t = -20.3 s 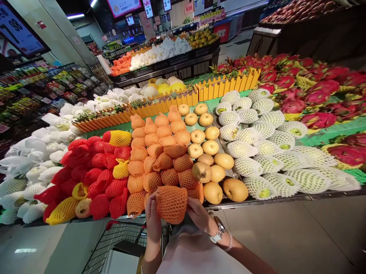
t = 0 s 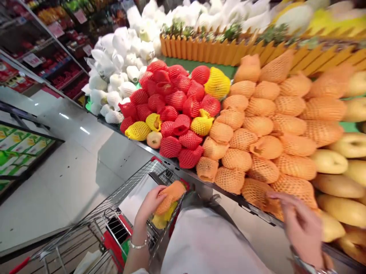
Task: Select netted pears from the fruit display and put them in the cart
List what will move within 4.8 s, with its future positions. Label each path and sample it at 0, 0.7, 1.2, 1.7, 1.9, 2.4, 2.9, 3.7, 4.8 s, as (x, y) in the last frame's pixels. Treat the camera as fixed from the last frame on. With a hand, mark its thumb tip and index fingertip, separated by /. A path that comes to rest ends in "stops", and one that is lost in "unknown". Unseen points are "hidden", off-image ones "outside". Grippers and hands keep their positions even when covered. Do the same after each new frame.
orange foam net sleeve: (170, 196) (299, 210) (302, 210) (323, 206) (338, 214) (317, 213) (330, 226) (308, 210) (323, 218)
left hand: (165, 195)/(168, 190) (265, 192)/(262, 186) (260, 185)/(248, 178) (277, 195)/(257, 182) (300, 203)/(274, 189) unknown

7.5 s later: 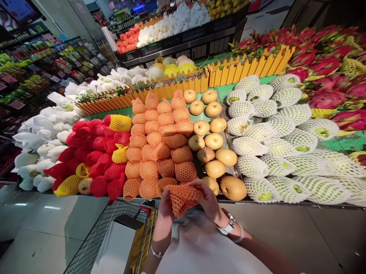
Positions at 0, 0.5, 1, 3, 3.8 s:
orange foam net sleeve: (183, 197) (185, 196) (187, 195) (154, 190) (159, 183)
right hand: (192, 193)/(189, 186) (203, 180)/(200, 177) (190, 191)/(179, 192) (237, 194)/(222, 177) (234, 194)/(227, 175)

